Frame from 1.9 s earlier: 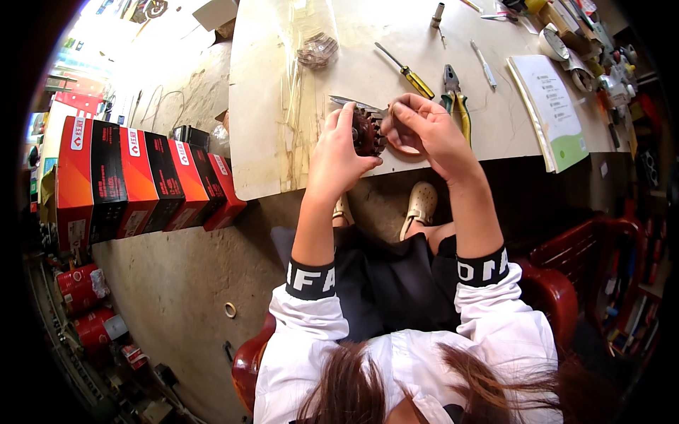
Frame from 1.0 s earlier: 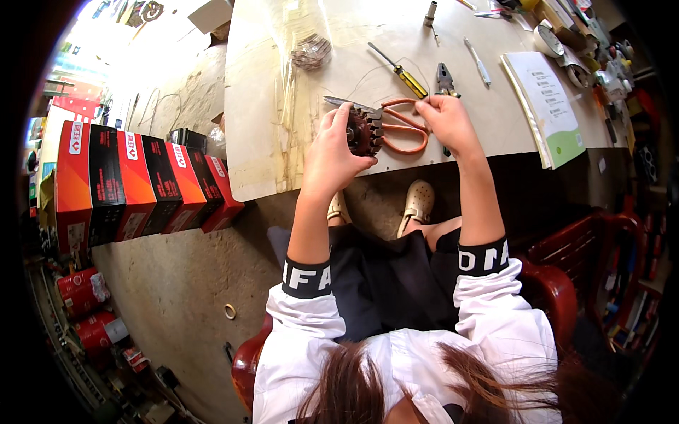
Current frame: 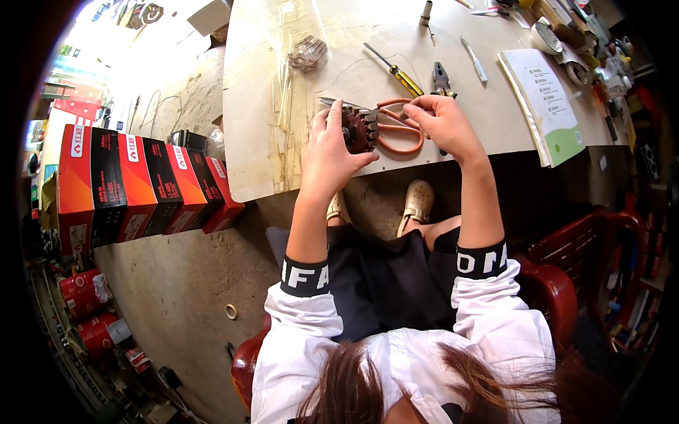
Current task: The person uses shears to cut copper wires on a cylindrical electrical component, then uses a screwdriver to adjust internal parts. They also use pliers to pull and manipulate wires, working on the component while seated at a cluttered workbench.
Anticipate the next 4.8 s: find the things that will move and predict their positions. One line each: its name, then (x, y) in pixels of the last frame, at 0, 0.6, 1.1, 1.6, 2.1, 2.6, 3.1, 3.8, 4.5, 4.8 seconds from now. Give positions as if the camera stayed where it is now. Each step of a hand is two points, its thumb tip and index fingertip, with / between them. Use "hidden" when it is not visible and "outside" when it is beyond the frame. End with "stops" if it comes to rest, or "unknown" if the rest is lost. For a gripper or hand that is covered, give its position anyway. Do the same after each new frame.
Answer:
round toothed stator with copper windings: (358, 128) (337, 128) (338, 127) (339, 126) (338, 125) hidden hidden hidden hidden hidden
thin copper wire strand: (401, 109) (423, 94) (445, 87) (452, 84) (452, 83) (402, 93) (388, 101) (387, 102) (433, 71) (421, 56)
left hand: (372, 156)/(338, 102) (398, 129)/(399, 121) (390, 122)/(395, 122) (385, 120)/(393, 123) (390, 120)/(398, 117) (385, 109)/(388, 98) (388, 114)/(388, 95) (385, 113)/(385, 95) (389, 115)/(390, 101) (378, 95)/(372, 73)
right hand: (405, 108)/(405, 114) (452, 69)/(437, 74) (475, 70)/(463, 70) (479, 73)/(466, 72) (479, 72)/(466, 72) (412, 92)/(412, 89) (393, 106)/(389, 103) (392, 103)/(385, 104) (423, 81)/(415, 65) (413, 82)/(402, 76)

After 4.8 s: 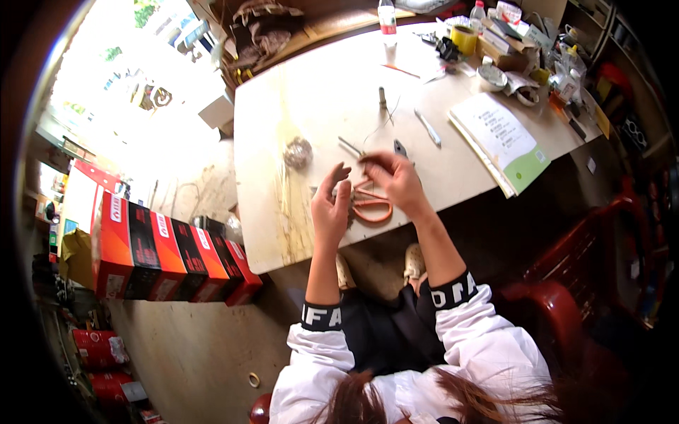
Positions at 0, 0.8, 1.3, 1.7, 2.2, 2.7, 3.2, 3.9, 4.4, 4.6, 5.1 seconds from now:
thin copper wire strand: (371, 143) (337, 250) (349, 306) (361, 358) (400, 362) (401, 353) (441, 343) (435, 339) (428, 328) (430, 326) (425, 329)
left hand: (344, 181)/(340, 165) (303, 315)/(322, 286) (335, 351)/(338, 345) (347, 358)/(328, 335) (374, 342)/(360, 316) (374, 327)/(369, 309) (415, 343)/(415, 338) (415, 353)/(413, 351) (416, 360)/(416, 359) (415, 361)/(417, 360) (411, 357)/(411, 356)
right hand: (369, 165)/(361, 162) (347, 207)/(344, 202) (361, 244)/(362, 225) (404, 344)/(376, 349) (413, 374)/(392, 370) (424, 374)/(401, 372) (473, 383)/(458, 381) (507, 325)/(504, 306) (490, 312)/(488, 293) (487, 310)/(484, 291) (484, 314)/(487, 289)

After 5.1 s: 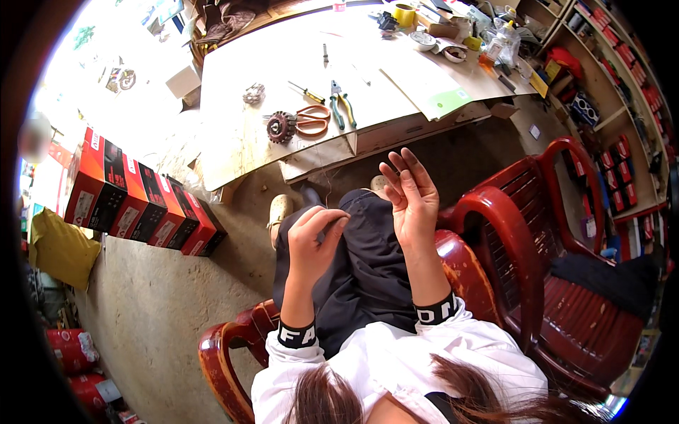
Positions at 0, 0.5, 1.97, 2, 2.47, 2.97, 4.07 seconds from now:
thin copper wire strand: (352, 185) (361, 185) (368, 193) (367, 194) (371, 194) (376, 194) (375, 198)
left hand: (344, 220)/(343, 216) (337, 220)/(336, 216) (338, 222)/(336, 220) (340, 224)/(337, 220) (359, 208)/(370, 179) (363, 204)/(372, 192) (377, 213)/(377, 202)
right hand: (406, 172)/(404, 151) (409, 172)/(401, 156) (418, 167)/(409, 159) (415, 169)/(406, 160) (390, 210)/(373, 203) (409, 193)/(377, 188) (401, 186)/(383, 169)

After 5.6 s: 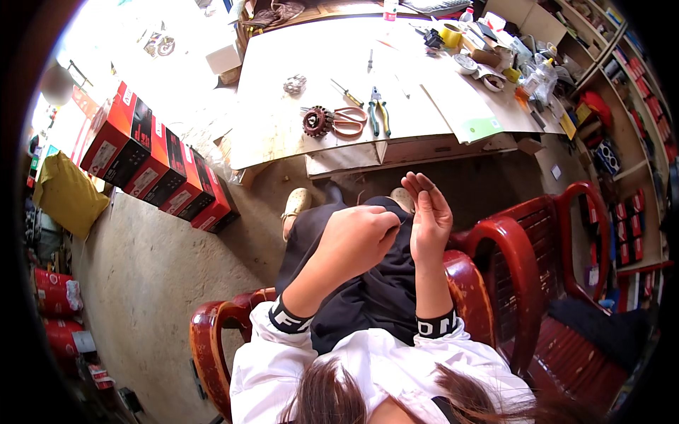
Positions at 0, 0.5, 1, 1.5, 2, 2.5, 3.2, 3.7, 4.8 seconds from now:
thin copper wire strand: (405, 210) (381, 199) (389, 198) (406, 200) (389, 194) (387, 199) (405, 185) (386, 174) (402, 177)
left hand: (393, 232)/(393, 229) (371, 198)/(378, 194) (377, 186)/(381, 185) (391, 213)/(391, 209) (381, 198)/(380, 194) (378, 189)/(385, 187) (385, 196)/(395, 186) (380, 189)/(380, 187) (99, 326)/(52, 257)
right hand: (422, 192)/(415, 176) (383, 215)/(368, 209) (398, 218)/(383, 216) (422, 189)/(417, 183) (395, 199)/(387, 194) (389, 210)/(374, 203) (425, 182)/(422, 167) (394, 178)/(388, 169) (407, 181)/(398, 178)

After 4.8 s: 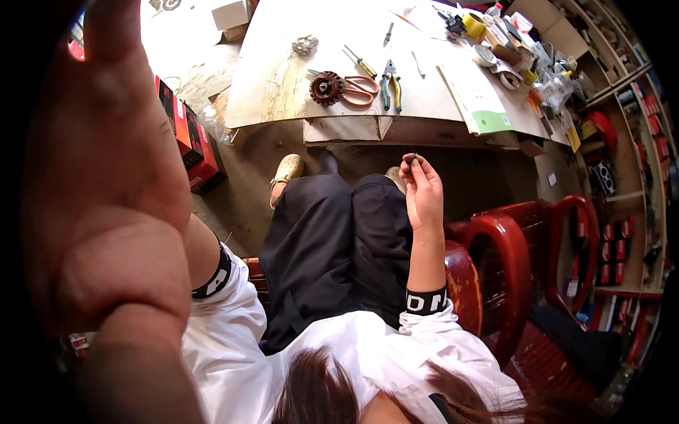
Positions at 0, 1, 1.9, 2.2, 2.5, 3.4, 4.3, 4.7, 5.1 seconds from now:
thin copper wire strand: (410, 158) (414, 159) (471, 142) (478, 137) (524, 123) (476, 134) (529, 105) (552, 121) (522, 154)
right hand: (415, 163)/(405, 159) (419, 163)/(413, 157) (487, 163)/(484, 154) (499, 158)/(497, 148) (547, 133)/(548, 125) (501, 137)/(494, 127) (548, 105)/(546, 97) (591, 135)/(582, 114) (580, 184)/(569, 175)

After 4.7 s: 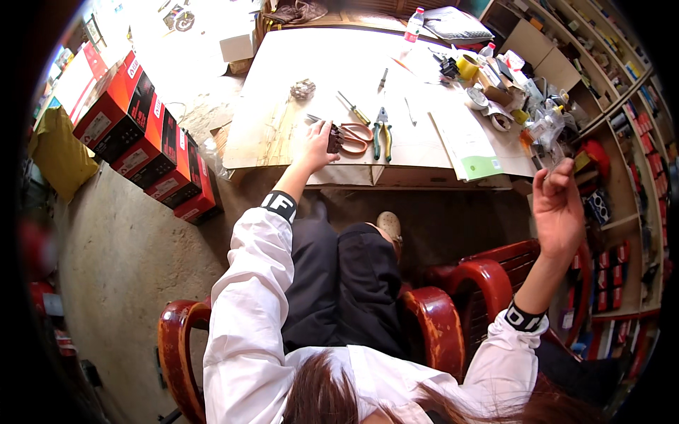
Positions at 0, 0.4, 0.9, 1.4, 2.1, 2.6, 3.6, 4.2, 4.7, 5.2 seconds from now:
thin copper wire strand: (536, 170) (498, 209) (456, 232) (455, 243) (436, 229) (406, 221) (419, 194) (389, 177) (373, 191) (389, 168)
left hand: (338, 158)/(330, 119) (327, 161)/(325, 126) (382, 188)/(390, 169) (420, 250)/(434, 236) (421, 245)/(426, 234) (390, 224)/(400, 214) (399, 211)/(404, 196) (377, 201)/(380, 199) (360, 189)/(364, 184) (366, 176)/(373, 170)
right hand: (575, 180)/(566, 159) (556, 234)/(546, 226) (482, 239)/(464, 237) (494, 257)/(482, 256) (438, 221)/(430, 206) (417, 227)/(411, 223) (451, 211)/(443, 201) (407, 174)/(400, 169) (382, 201)/(377, 199) (412, 170)/(406, 161)

